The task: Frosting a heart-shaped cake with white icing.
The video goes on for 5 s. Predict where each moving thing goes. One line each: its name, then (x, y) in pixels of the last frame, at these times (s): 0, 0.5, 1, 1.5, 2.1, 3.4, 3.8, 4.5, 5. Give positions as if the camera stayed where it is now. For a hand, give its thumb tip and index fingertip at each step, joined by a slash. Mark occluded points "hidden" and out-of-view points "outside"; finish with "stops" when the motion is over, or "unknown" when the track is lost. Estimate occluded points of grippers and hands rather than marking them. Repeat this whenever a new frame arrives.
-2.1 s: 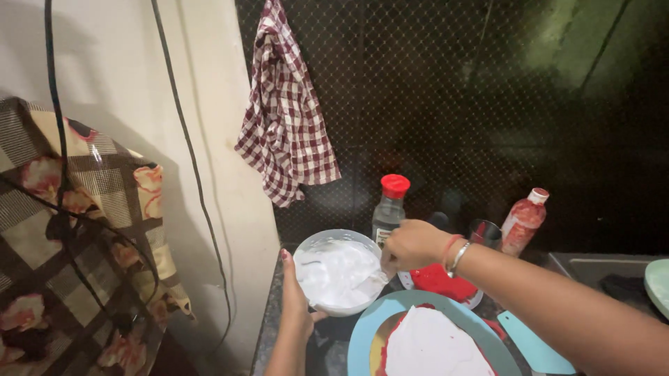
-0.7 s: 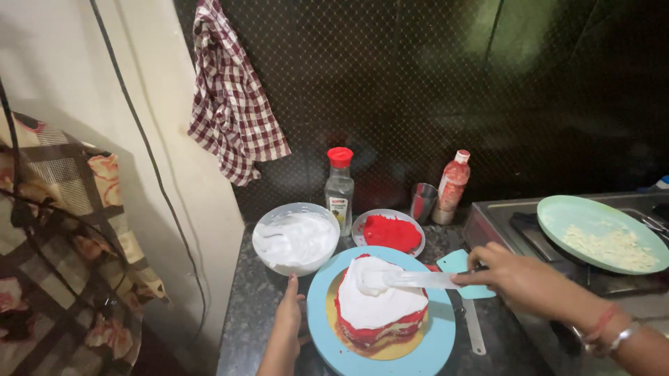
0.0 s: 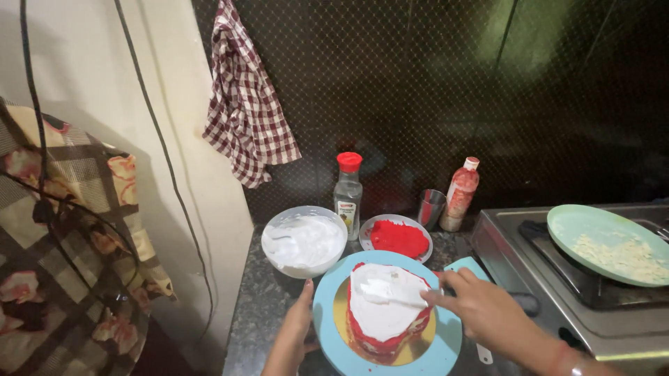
metal icing spatula with black handle: (437, 299) (434, 300) (437, 302) (439, 319) (434, 303) (436, 288) (432, 315) (437, 295) (447, 300)
left hand: (310, 283)/(325, 300) (312, 281)/(326, 299) (319, 290)/(320, 311) (318, 286)/(319, 310) (323, 286)/(324, 310) (325, 287)/(317, 311) (319, 280)/(321, 306) (323, 303)/(314, 335) (323, 301)/(312, 333)
right hand: (465, 312)/(421, 292) (466, 325)/(427, 299) (480, 326)/(434, 301) (476, 343)/(430, 316) (457, 321)/(418, 295) (477, 308)/(435, 287) (474, 323)/(422, 314) (475, 316)/(430, 296) (488, 325)/(447, 301)

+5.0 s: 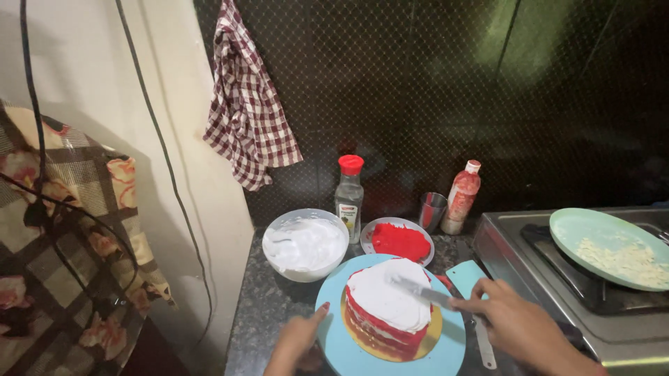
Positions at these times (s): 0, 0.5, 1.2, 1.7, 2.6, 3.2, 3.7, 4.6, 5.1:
metal icing spatula with black handle: (452, 303) (446, 314) (336, 238) (343, 235) (342, 245) (328, 247) (346, 234) (434, 269) (450, 265)
light blue cake turntable: (391, 320) (392, 317) (383, 294) (383, 294) (383, 294) (383, 294) (383, 294) (383, 294) (389, 314)
heart-shaped red cake with white icing on gold board: (389, 306) (388, 301) (384, 291) (384, 291) (384, 291) (384, 291) (384, 291) (384, 291) (387, 297)
left hand: (325, 304)/(314, 337) (325, 294)/(311, 318) (241, 244)/(247, 262) (241, 245)/(248, 259) (243, 253)/(254, 261) (263, 246)/(255, 239) (322, 244)/(296, 216) (304, 273)/(305, 279) (310, 275)/(315, 283)
right hand: (493, 328)/(452, 304) (483, 340)/(437, 314) (352, 228)/(343, 232) (349, 232)/(352, 240) (347, 243)/(344, 256) (334, 246)/(330, 258) (347, 228)/(341, 243) (456, 280)/(429, 265) (500, 280)/(458, 265)

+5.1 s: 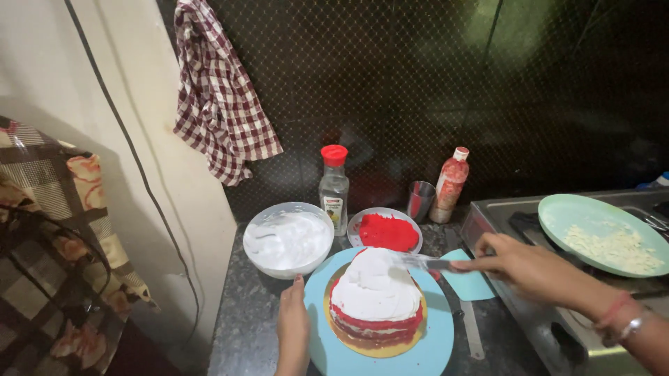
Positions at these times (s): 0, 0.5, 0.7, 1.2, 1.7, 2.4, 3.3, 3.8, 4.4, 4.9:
metal icing spatula with black handle: (439, 264) (436, 281) (428, 285) (427, 304) (412, 292) (314, 225) (412, 274) (426, 290) (430, 287) (430, 304)
light blue cake turntable: (378, 315) (378, 319) (377, 317) (379, 316) (375, 310) (368, 294) (368, 294) (376, 315) stops
left hand: (296, 279)/(303, 286) (301, 277)/(320, 285) (301, 268)/(315, 277) (298, 271)/(318, 284) (285, 271)/(295, 273) (223, 228)/(233, 234) (274, 279)/(287, 283) (285, 282)/(308, 291) (295, 285)/(320, 291) (297, 291)/(320, 296)
right hand: (490, 279)/(447, 264) (471, 285)/(419, 277) (452, 300)/(414, 285) (471, 317)/(422, 304) (441, 309)/(400, 290) (323, 221)/(323, 223) (449, 297)/(406, 277) (469, 303)/(410, 286) (469, 304)/(422, 283) (466, 331)/(430, 307)

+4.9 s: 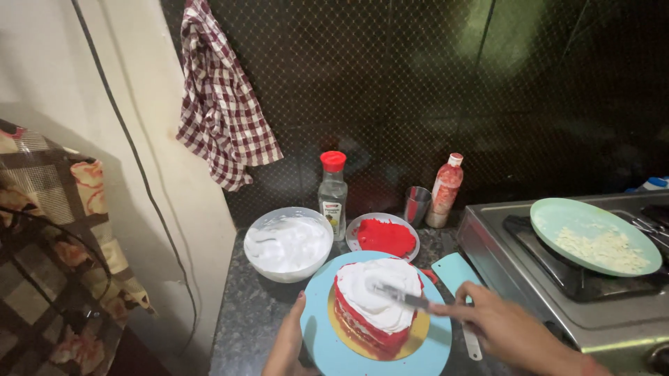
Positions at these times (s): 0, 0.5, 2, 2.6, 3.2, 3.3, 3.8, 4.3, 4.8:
metal icing spatula with black handle: (434, 307) (434, 311) (416, 303) (405, 281) (407, 293) (413, 287) (429, 291) (425, 312) (415, 293)
left hand: (302, 294)/(324, 300) (306, 309)/(322, 315) (311, 312)/(315, 338) (307, 298)/(304, 313) (311, 296)/(319, 317) (313, 303)/(306, 325) (315, 311)/(306, 348) (314, 315)/(303, 344) (320, 306)/(304, 325)
right hand: (470, 333)/(434, 310) (482, 343)/(433, 314) (456, 325)/(411, 303) (435, 301)/(398, 279) (443, 308)/(395, 288) (444, 301)/(402, 278) (464, 315)/(422, 286) (460, 330)/(418, 315) (445, 313)/(408, 289)

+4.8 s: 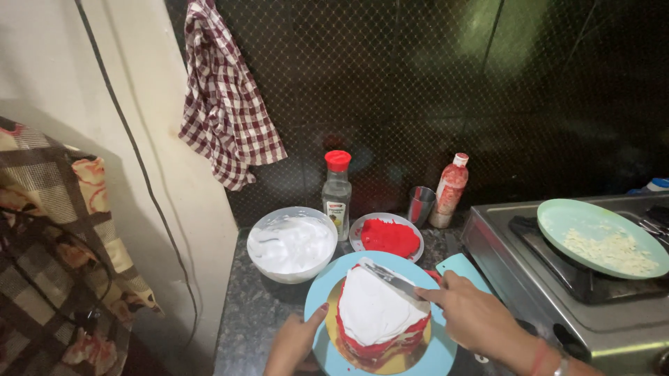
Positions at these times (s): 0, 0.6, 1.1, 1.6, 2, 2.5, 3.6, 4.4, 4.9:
metal icing spatula with black handle: (422, 294) (424, 296) (420, 303) (436, 300) (433, 303) (423, 292) (317, 211) (303, 214) (301, 216)
heart-shaped red cake with white icing on gold board: (384, 311) (381, 310) (382, 316) (386, 314) (391, 308) (389, 303) (379, 281) stops
left hand: (325, 306)/(307, 325) (324, 306)/(305, 321) (324, 305)/(308, 328) (322, 309)/(305, 322) (322, 310)/(302, 329) (318, 304)/(303, 324) (245, 231)/(240, 238) (277, 221)/(257, 216) (281, 220)/(259, 215)
right hand: (452, 313)/(415, 289) (457, 311)/(413, 289) (458, 319)/(411, 296) (478, 323)/(429, 295) (470, 325)/(421, 296) (459, 317)/(415, 288) (324, 222)/(321, 218) (309, 226)/(305, 219) (306, 225)/(302, 214)

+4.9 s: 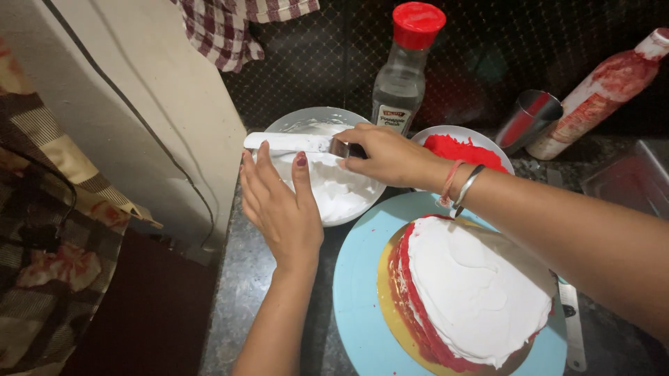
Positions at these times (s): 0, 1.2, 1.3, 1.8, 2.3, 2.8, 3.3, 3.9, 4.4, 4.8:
left hand: (302, 160)/(263, 144) (308, 150)/(258, 139) stops

